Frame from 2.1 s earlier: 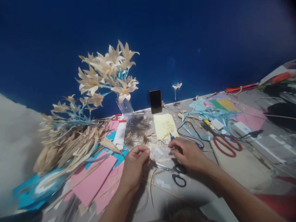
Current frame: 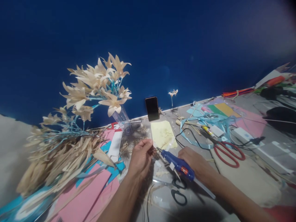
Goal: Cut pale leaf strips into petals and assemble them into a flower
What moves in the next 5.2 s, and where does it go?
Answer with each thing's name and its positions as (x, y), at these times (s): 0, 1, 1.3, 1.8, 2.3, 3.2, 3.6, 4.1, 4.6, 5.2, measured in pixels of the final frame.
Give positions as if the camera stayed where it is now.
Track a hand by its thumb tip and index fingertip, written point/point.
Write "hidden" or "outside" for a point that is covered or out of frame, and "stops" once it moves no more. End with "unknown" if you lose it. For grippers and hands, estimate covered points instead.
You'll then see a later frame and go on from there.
blue hot glue gun: (178, 165) (179, 150) (176, 154) stops
small pale husk flower in progress: (154, 149) (155, 150) (159, 149) (164, 148) (167, 149) (167, 149) (165, 151) (160, 158) stops
left hand: (155, 141)/(151, 142) (154, 141)/(150, 142) (158, 143)/(155, 145) (162, 148)/(160, 148) (167, 155)/(163, 150) (165, 153)/(164, 155) (161, 151)/(162, 154) (158, 159)/(156, 161) (160, 162)/(159, 164) (159, 162)/(159, 165)
right hand: (177, 168)/(177, 165) (187, 155)/(182, 152) (181, 151)/(176, 151) (169, 145)/(171, 148) (168, 146)/(171, 150) (168, 147)/(170, 150) (169, 151)/(169, 151) (164, 161)/(163, 163) (161, 161)/(163, 162) (164, 158)/(163, 155)

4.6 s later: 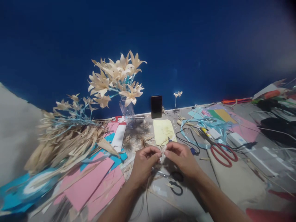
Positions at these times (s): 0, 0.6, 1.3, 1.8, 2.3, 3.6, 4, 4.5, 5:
right hand: (164, 152)/(165, 154) (166, 150)/(165, 148) (168, 150)/(169, 154) (170, 150)/(168, 151) (170, 153)/(166, 153) (166, 155)/(166, 155) stops

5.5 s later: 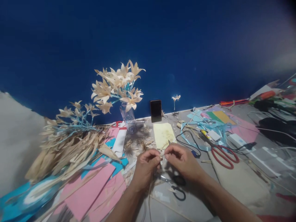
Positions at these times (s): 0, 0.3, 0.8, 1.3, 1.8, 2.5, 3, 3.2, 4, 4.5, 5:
small pale husk flower in progress: (162, 155) (154, 158) hidden hidden hidden (154, 159) (164, 183) (166, 179) (170, 184) (167, 187) (165, 172)
pale husk petal: hidden hidden hidden hidden (150, 133) (168, 168) (168, 169) (165, 174) (172, 182) (170, 175) (168, 169)
left hand: (163, 159)/(159, 160) (155, 158)/(152, 161) (146, 155)/(144, 161) (145, 155)/(145, 162) (145, 154)/(144, 160) (157, 166)/(155, 164) (162, 186)/(161, 189) (161, 185)/(164, 190) (167, 187)/(168, 191) (169, 180)/(166, 183) (164, 170)/(159, 169)
right hand: (167, 158)/(165, 160) (162, 137)/(163, 141) (153, 131)/(152, 131) (152, 131)/(152, 132) (150, 131)/(151, 133) (171, 162)/(167, 163) (171, 166)/(168, 168) (168, 177)/(167, 177) (170, 176)/(171, 177) (185, 176)/(185, 178) (170, 169)/(172, 172)

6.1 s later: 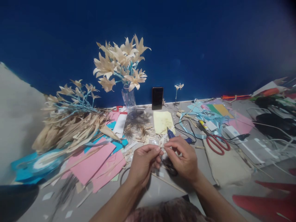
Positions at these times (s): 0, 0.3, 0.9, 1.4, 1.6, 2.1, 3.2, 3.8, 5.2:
small pale husk flower in progress: (162, 147) (162, 148) (162, 147) (164, 148) (166, 151) (167, 153) (171, 163) (170, 149) (170, 155)
left hand: (162, 148)/(161, 152) (163, 149)/(162, 153) (164, 151)/(164, 155) (163, 149)/(163, 152) (164, 150)/(165, 153) (164, 151)/(166, 153) (169, 154)/(166, 154) (171, 153)/(170, 155) (169, 157)/(167, 159)
right hand: (168, 147)/(165, 148) (167, 146)/(164, 148) (166, 148)/(164, 150) (168, 149)/(167, 151) (169, 150)/(169, 152) (172, 153)/(169, 154) (173, 163)/(172, 167) (170, 153)/(171, 154) (172, 157)/(173, 156)

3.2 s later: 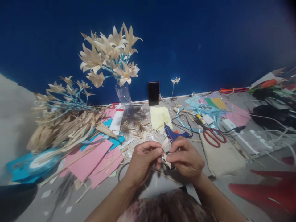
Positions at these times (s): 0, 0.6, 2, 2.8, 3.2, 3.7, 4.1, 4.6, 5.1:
small pale husk flower in progress: (166, 157) (165, 144) (165, 150) (165, 148) (167, 148) (166, 148) (166, 148) (167, 146) (168, 145)
left hand: (164, 149)/(161, 149) (166, 148)/(166, 150) (165, 152)/(163, 154) (166, 150)/(166, 157) (167, 150)/(167, 156) (165, 150)/(167, 155) (164, 150)/(168, 154) (167, 149)/(169, 155) (168, 151)/(173, 153)
right hand: (168, 157)/(166, 161) (165, 148)/(167, 149) (168, 152)/(168, 151) (168, 149)/(168, 151) (167, 151)/(167, 152) (167, 150)/(167, 152) (167, 149)/(168, 153) (168, 148)/(168, 150) (169, 147)/(170, 149)

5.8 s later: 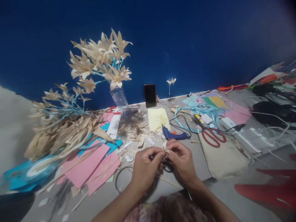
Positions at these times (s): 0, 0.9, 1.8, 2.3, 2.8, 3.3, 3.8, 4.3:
left hand: (164, 153)/(166, 157) (165, 153)/(167, 156) (164, 154)/(166, 158) (162, 157)/(165, 160) (167, 160)/(165, 160) (165, 154)/(164, 161) (162, 154)/(165, 164) (162, 156)/(164, 162)
right hand: (166, 150)/(167, 152) (166, 152)/(168, 151) (168, 152)/(168, 152) (167, 157)/(166, 156) stops

